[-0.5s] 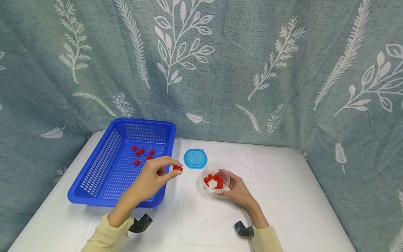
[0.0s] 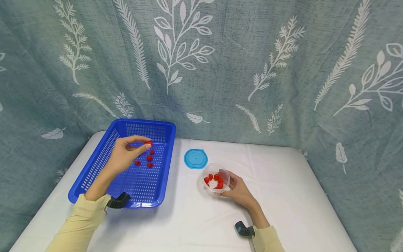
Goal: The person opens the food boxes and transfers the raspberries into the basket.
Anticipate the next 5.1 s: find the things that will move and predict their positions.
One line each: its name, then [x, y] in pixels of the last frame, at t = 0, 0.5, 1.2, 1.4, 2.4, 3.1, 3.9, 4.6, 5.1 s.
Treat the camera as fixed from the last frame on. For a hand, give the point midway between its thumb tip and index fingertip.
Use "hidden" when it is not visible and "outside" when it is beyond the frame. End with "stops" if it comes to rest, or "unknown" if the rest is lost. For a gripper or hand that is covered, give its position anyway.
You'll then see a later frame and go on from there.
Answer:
red raspberry: [149, 143] [135, 142] [133, 155] stops
left hand: [157, 143] [144, 141] [140, 155] [141, 153] [193, 169] [220, 175] stops

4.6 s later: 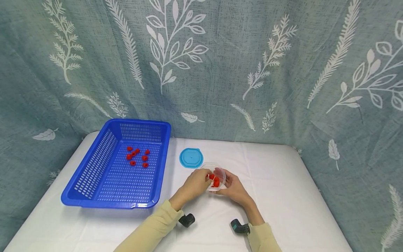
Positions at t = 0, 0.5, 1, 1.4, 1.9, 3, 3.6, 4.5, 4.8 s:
red raspberry: hidden hidden hidden hidden hidden [210, 180] [205, 178] [203, 177] [184, 173]
left hand: [216, 175] [217, 175] [217, 176] [217, 175] [216, 180] [218, 178] [216, 175] [209, 176] [192, 172]

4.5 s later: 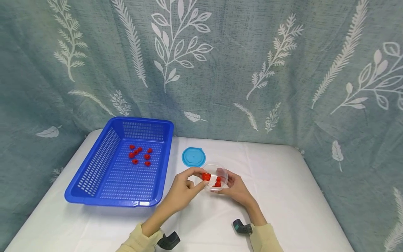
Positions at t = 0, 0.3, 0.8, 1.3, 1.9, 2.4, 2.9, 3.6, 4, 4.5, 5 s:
red raspberry: [206, 176] [187, 172] [149, 149] [138, 143] [138, 156] stops
left hand: [212, 176] [195, 171] [157, 149] [146, 144] [146, 157] [150, 157] [148, 155] [169, 147] [201, 171] [218, 176] [221, 178]

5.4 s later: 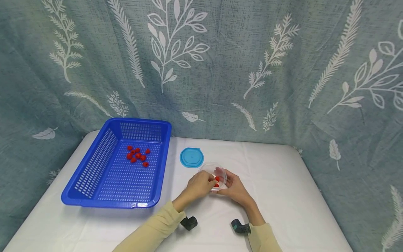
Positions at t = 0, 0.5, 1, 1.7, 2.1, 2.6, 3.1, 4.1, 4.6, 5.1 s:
red raspberry: hidden hidden hidden hidden hidden [207, 181] [207, 179] [176, 168] [154, 158] [137, 148]
left hand: [220, 181] [220, 181] [220, 182] [220, 183] [220, 181] [219, 180] [215, 177] [184, 168] [163, 158] [146, 148]

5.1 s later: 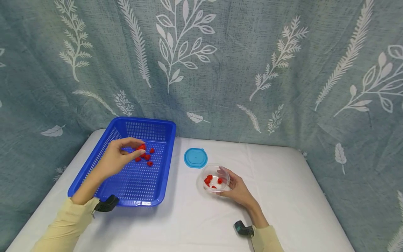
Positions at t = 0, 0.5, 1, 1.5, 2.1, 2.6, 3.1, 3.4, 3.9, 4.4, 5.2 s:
red raspberry: [142, 148] [132, 147] [130, 162] [133, 163] stops
left hand: [151, 148] [141, 148] [139, 163] [141, 161] [145, 139] [185, 157] [214, 173] [216, 172] [217, 178] stops

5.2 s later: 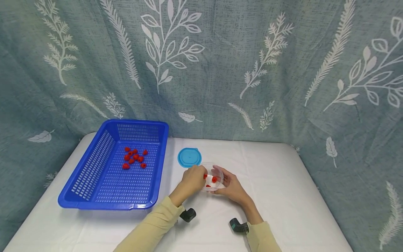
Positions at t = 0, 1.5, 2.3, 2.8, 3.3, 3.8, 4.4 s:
red raspberry: hidden hidden [208, 178] [206, 175] [194, 178] [157, 158] [139, 158]
left hand: [210, 176] [214, 178] [214, 178] [212, 174] [200, 177] [166, 159] [146, 157]

